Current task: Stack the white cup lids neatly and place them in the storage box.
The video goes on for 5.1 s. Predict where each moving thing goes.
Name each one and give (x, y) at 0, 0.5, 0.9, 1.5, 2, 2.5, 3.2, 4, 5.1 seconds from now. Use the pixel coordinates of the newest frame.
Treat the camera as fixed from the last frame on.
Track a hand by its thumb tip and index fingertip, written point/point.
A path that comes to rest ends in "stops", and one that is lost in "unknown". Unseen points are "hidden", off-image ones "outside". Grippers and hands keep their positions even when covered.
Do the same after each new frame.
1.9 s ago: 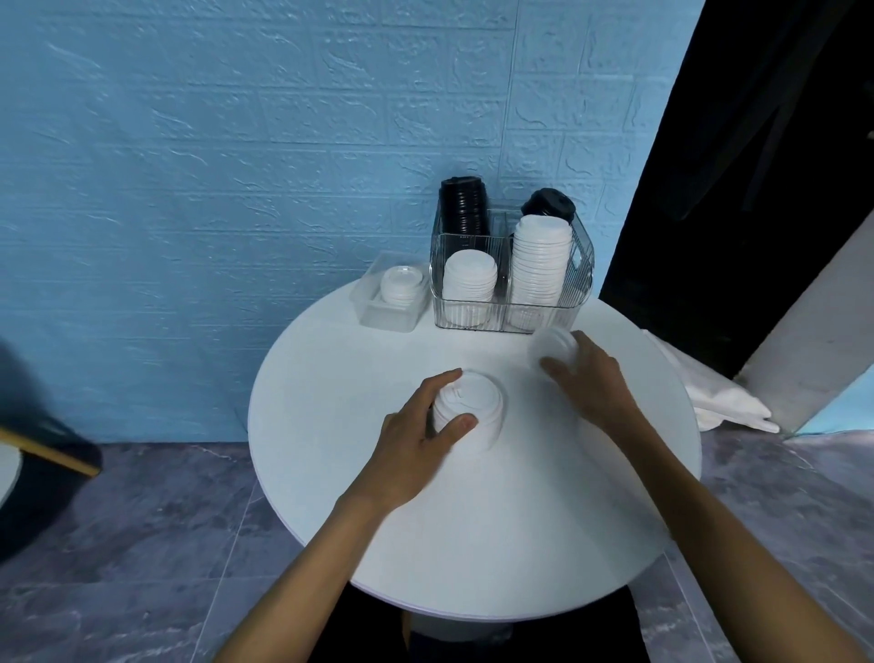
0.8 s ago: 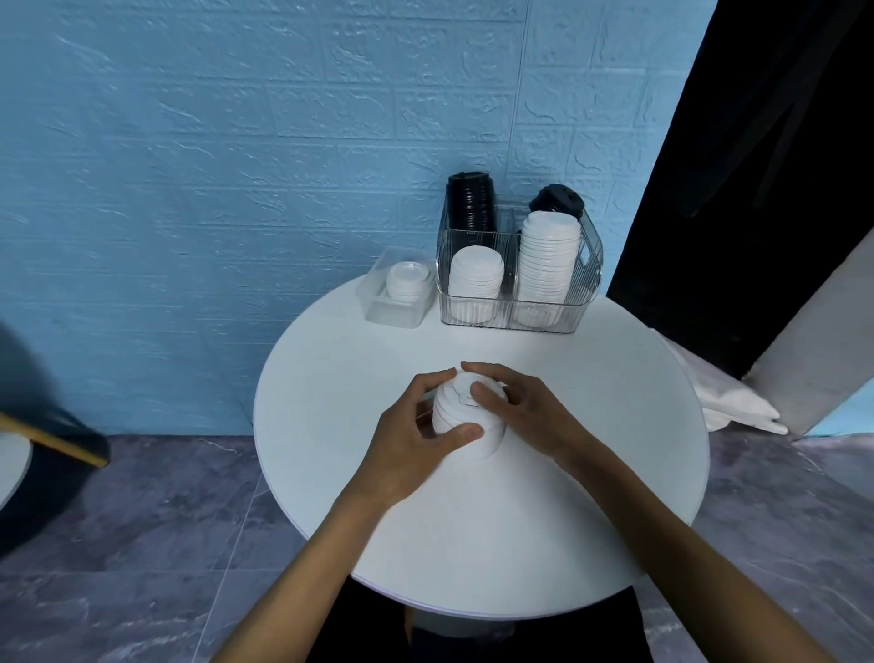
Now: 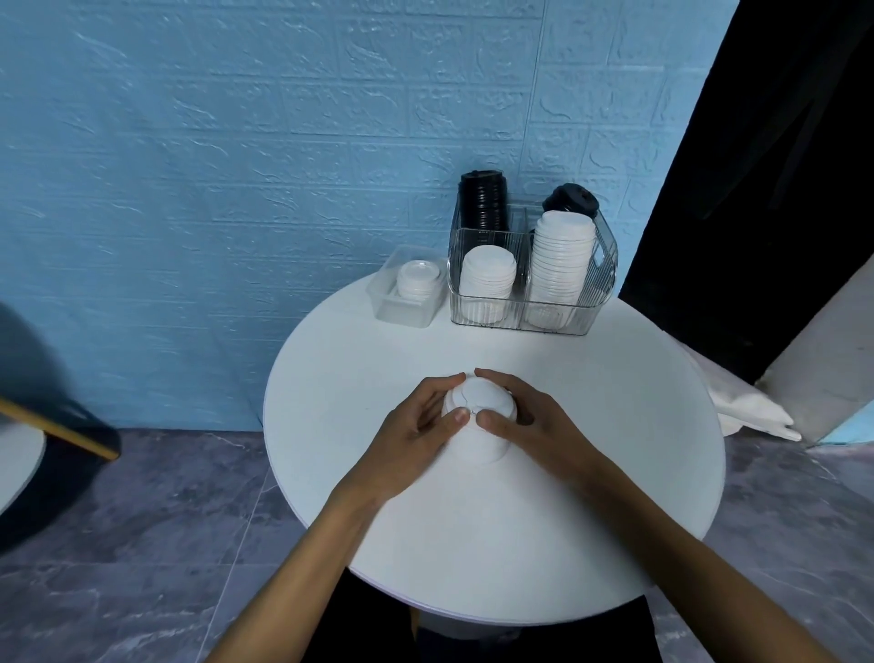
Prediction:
single white cup lid: (479, 398) (469, 365) (469, 365) (469, 365) (469, 365) (469, 365) hidden hidden hidden
stack of white cup lids: (479, 422) (479, 418) (465, 388) (459, 376) (457, 378) (458, 380) (465, 380) (465, 386) (467, 387)
short stack of white cup lids: (418, 279) (418, 279) (418, 279) (430, 267) (421, 273) (411, 280) (463, 346) (468, 348) hidden
left hand: (460, 411)/(461, 384) (447, 367)/(452, 358) (416, 272)/(422, 267) (419, 288)/(423, 264) (418, 291)/(423, 265) (412, 303)/(419, 258) (473, 387)/(484, 316) (469, 342)/(470, 336) (452, 342)/(464, 331)
right hand: (476, 413)/(476, 375) (467, 433)/(478, 375) (450, 401)/(467, 350) (447, 390)/(464, 342) (437, 417)/(458, 342) (438, 416)/(459, 341) (441, 416)/(471, 333) (460, 387)/(464, 338) (482, 350)/(461, 351)

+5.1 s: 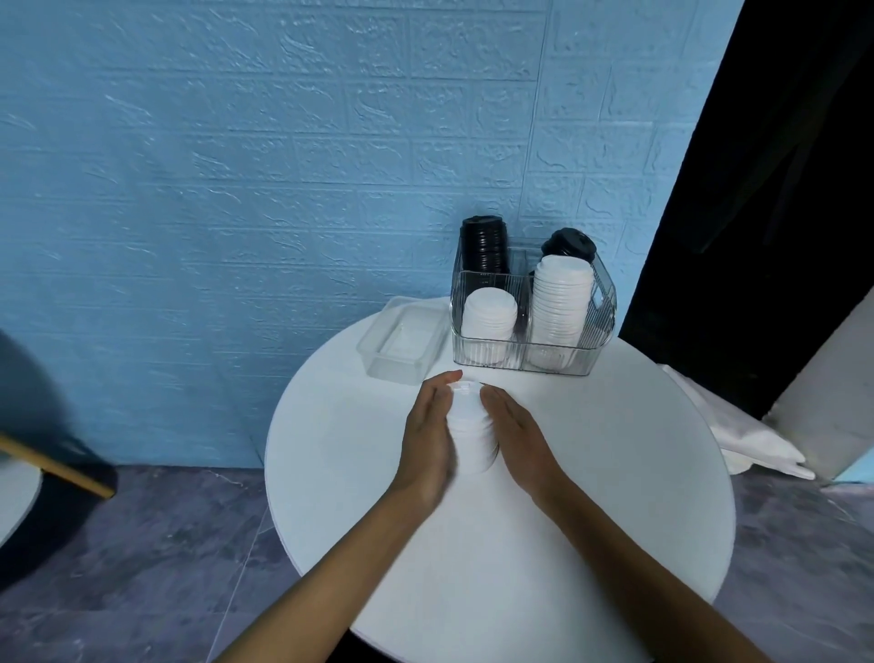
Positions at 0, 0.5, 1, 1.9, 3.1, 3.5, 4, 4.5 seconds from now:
stack of white cup lids: (470, 432) (468, 439) (476, 373) (494, 35) (494, 256) (494, 254) (498, 256) (492, 264)
left hand: (455, 387)/(466, 376) (451, 395)/(448, 397) (457, 342)/(462, 333) (477, 6)/(476, 4) (485, 230)/(485, 247) (487, 223)/(482, 247) (486, 228)/(480, 250) (480, 237)/(476, 251)
right hand: (484, 394)/(463, 395) (489, 389)/(472, 412) (500, 332)/(480, 336) (532, 7)/(514, 24) (515, 246)/(504, 247) (514, 246)/(504, 246) (519, 244)/(508, 244) (516, 254)/(510, 259)

